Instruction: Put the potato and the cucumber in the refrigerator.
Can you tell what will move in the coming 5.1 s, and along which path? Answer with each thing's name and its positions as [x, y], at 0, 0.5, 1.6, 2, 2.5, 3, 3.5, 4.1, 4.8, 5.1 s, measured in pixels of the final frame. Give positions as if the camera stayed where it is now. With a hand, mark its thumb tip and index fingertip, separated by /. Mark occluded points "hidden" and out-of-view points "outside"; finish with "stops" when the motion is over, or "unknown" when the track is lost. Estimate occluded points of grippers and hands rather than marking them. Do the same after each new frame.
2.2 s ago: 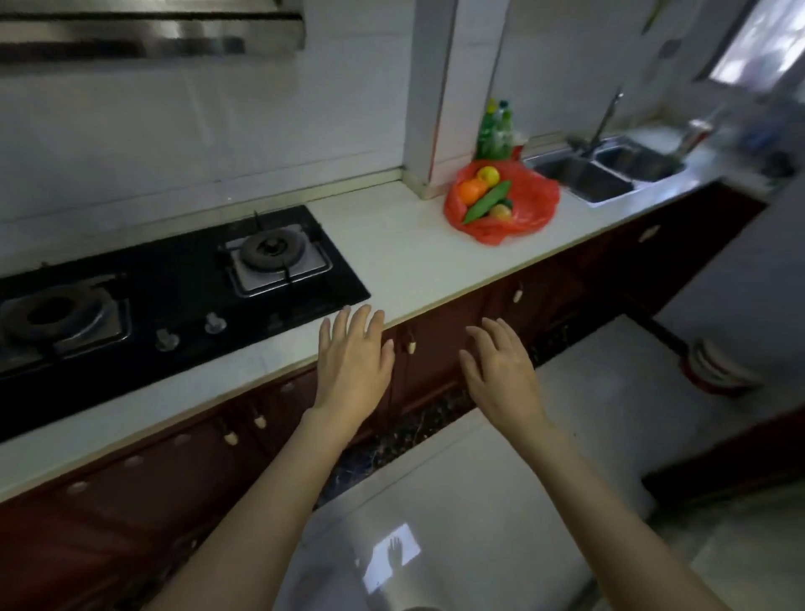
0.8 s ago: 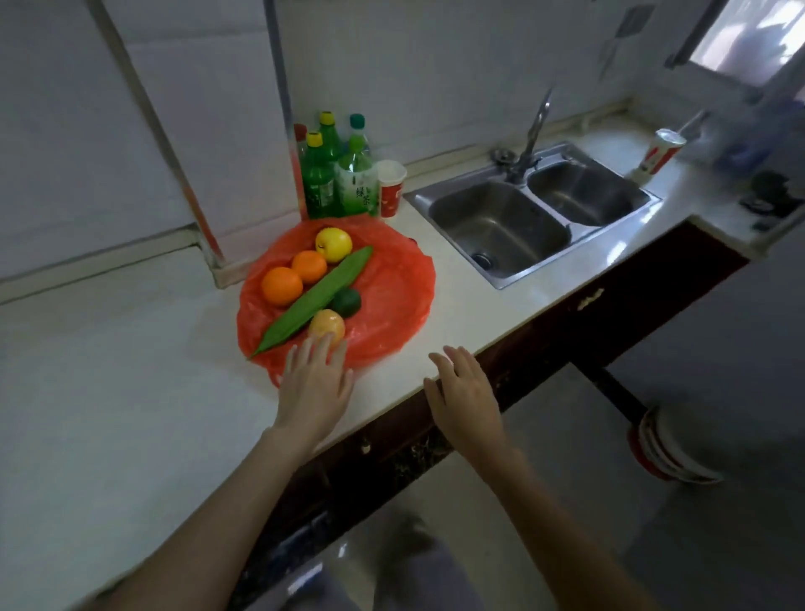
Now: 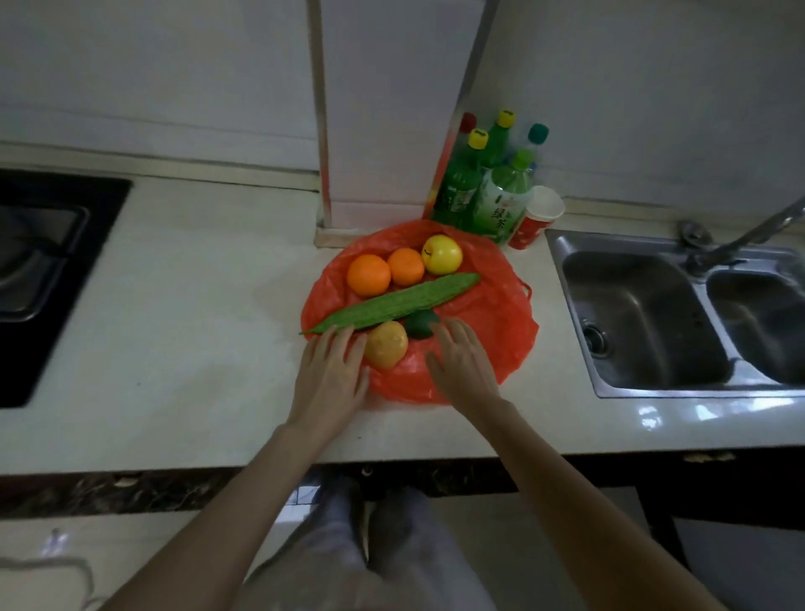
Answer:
yellow-brown potato: [385, 344] [385, 344] [398, 341] [360, 356] outside hidden hidden hidden hidden hidden
small dark green oval fruit: [420, 324] [420, 324] [484, 328] [421, 328] [159, 473] outside hidden hidden hidden hidden
left hand: [366, 365]/[358, 342] [365, 365]/[348, 347] [403, 363]/[400, 323] [372, 384]/[355, 338] outside unknown
right hand: [432, 350]/[436, 321] [421, 347]/[416, 313] [483, 346]/[483, 314] [422, 348]/[417, 314] [176, 493]/[133, 460] outside unknown

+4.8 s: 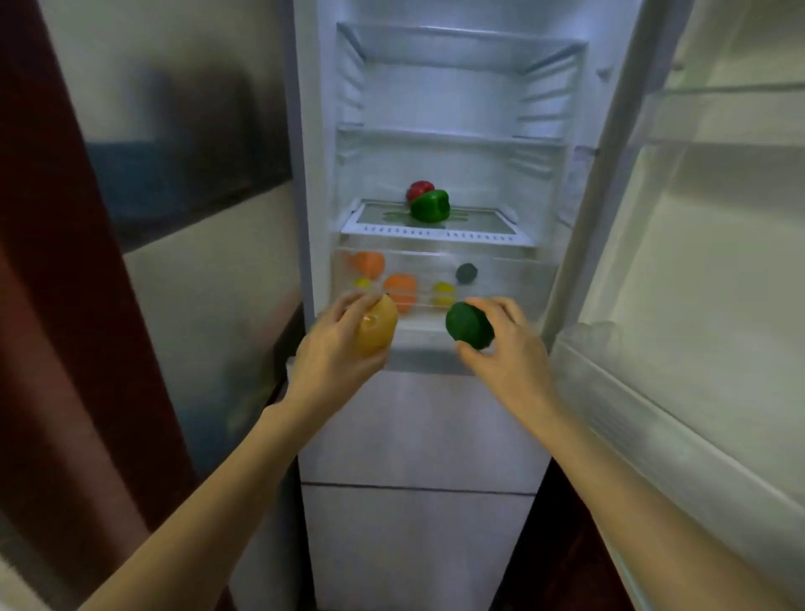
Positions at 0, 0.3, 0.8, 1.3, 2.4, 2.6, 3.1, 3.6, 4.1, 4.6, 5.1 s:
yellow-brown potato: [374, 322] [390, 235] [398, 191] [396, 184] [385, 187] [385, 187] [385, 187] [385, 187] [385, 187] [385, 187] hidden
small dark green oval fruit: [469, 325] [451, 240] [455, 203] [464, 214] [449, 219] [443, 228] [449, 276] [472, 305] stops
left hand: [387, 348]/[378, 292] [403, 259]/[391, 210] [405, 214]/[401, 175] [401, 204]/[399, 175] [388, 219]/[381, 200] [390, 251]/[384, 237] [398, 279]/[391, 255] [396, 280]/[392, 253] [395, 289]/[394, 257] [397, 381]/[396, 351] outside/[426, 584]
right hand: [456, 344]/[465, 302] [438, 254]/[448, 221] [446, 216]/[454, 190] [456, 226]/[462, 201] [443, 231]/[444, 208] [437, 239]/[436, 218] [450, 280]/[441, 271] [468, 288]/[463, 284] [442, 240]/[445, 227] [460, 352]/[465, 327] outside

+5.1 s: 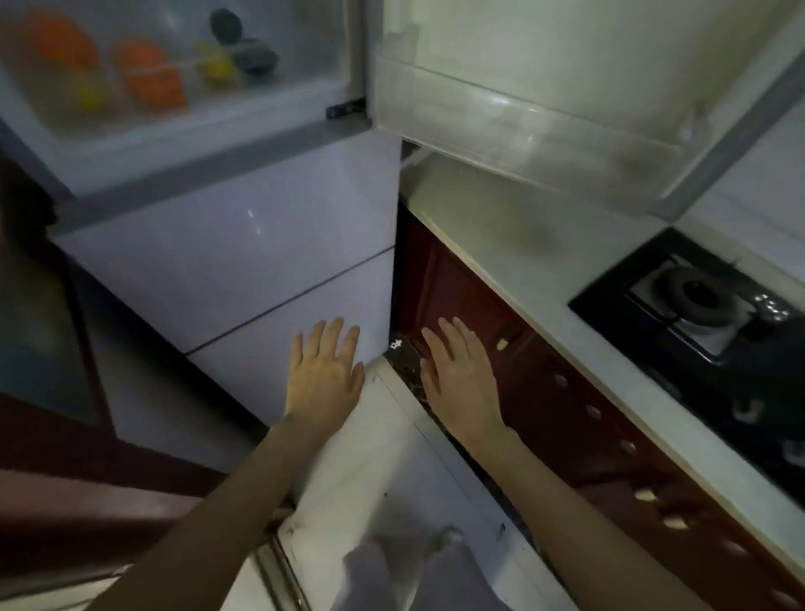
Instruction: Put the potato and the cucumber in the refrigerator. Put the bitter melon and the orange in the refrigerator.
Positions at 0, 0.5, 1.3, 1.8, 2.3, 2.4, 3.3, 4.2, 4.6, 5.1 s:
left hand: [356, 366]/[350, 329] [640, 534]/[646, 494] outside outside outside outside outside outside outside outside
right hand: [429, 360]/[431, 332] outside/[767, 590] outside unknown

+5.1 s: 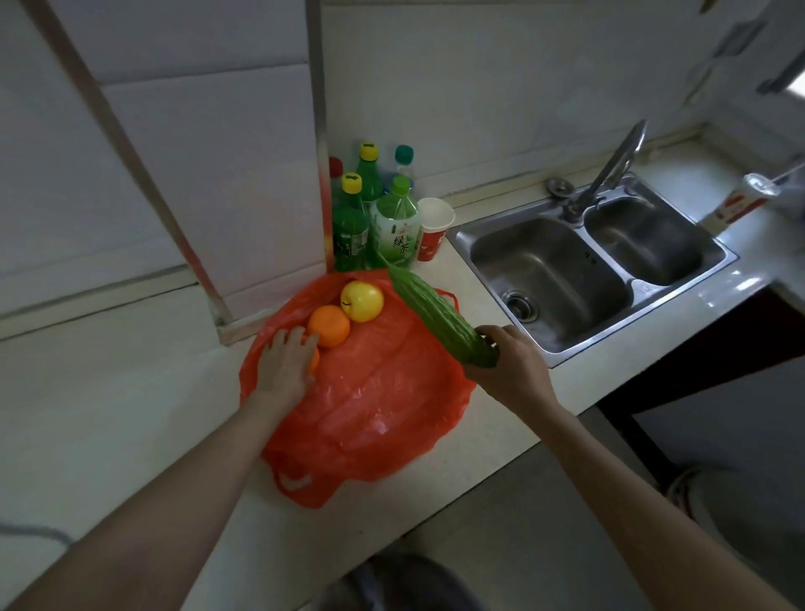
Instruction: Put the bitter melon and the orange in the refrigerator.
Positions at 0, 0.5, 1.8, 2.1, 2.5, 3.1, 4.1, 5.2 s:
long green bitter melon: [465, 341] [352, 317] hidden hidden hidden hidden hidden hidden
larger orange: [299, 357] [224, 363] hidden hidden hidden hidden hidden hidden
left hand: [313, 374]/[316, 331] [254, 381]/[213, 334] unknown
right hand: [464, 364]/[473, 329] [354, 343]/[357, 297] unknown

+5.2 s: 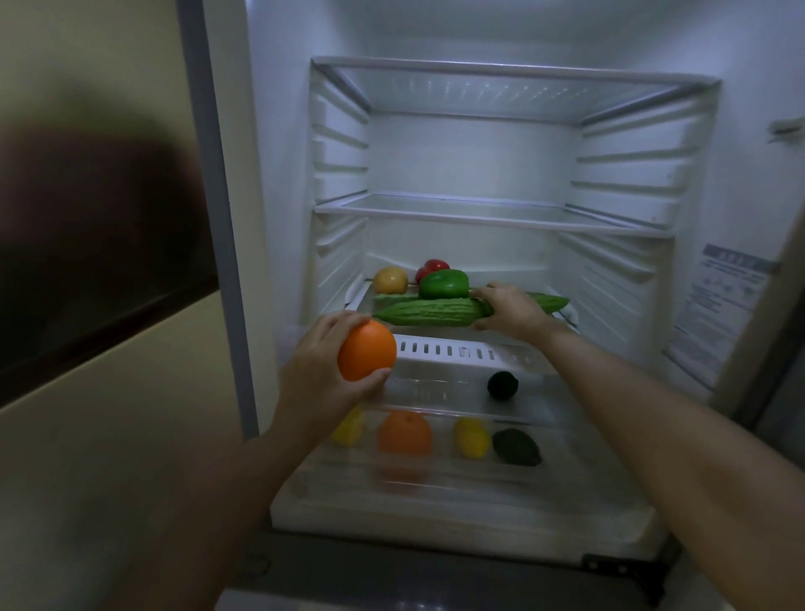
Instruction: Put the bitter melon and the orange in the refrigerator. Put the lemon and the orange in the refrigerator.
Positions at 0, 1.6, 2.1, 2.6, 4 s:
larger orange: [366, 352] hidden [595, 477] hidden hidden
right hand: [473, 326]/[471, 293] [637, 433]/[636, 392] [630, 454]/[629, 410] [539, 440]/[543, 413] unknown

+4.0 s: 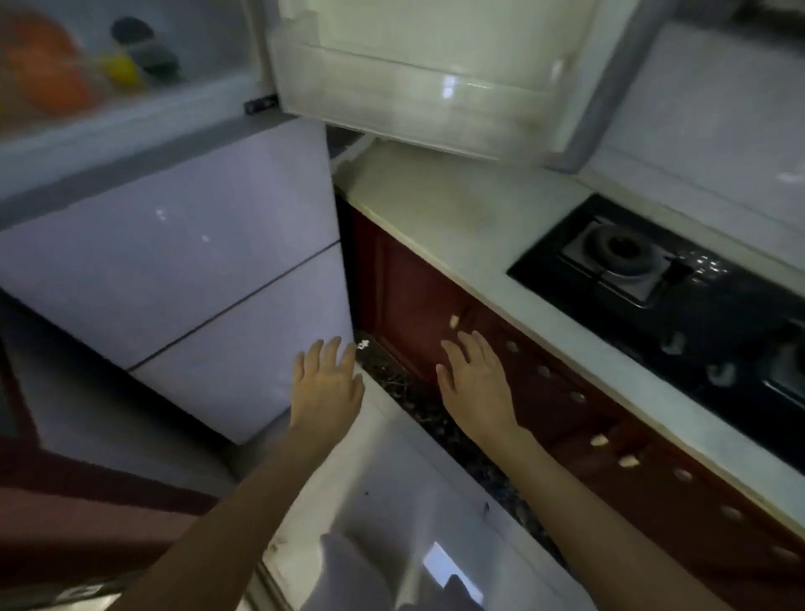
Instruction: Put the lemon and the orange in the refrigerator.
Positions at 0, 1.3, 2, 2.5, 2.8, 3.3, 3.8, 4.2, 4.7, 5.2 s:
left hand: [355, 381]/[348, 350] outside outside outside outside outside outside outside outside outside
right hand: [441, 363]/[447, 339] outside outside outside outside outside outside outside outside outside

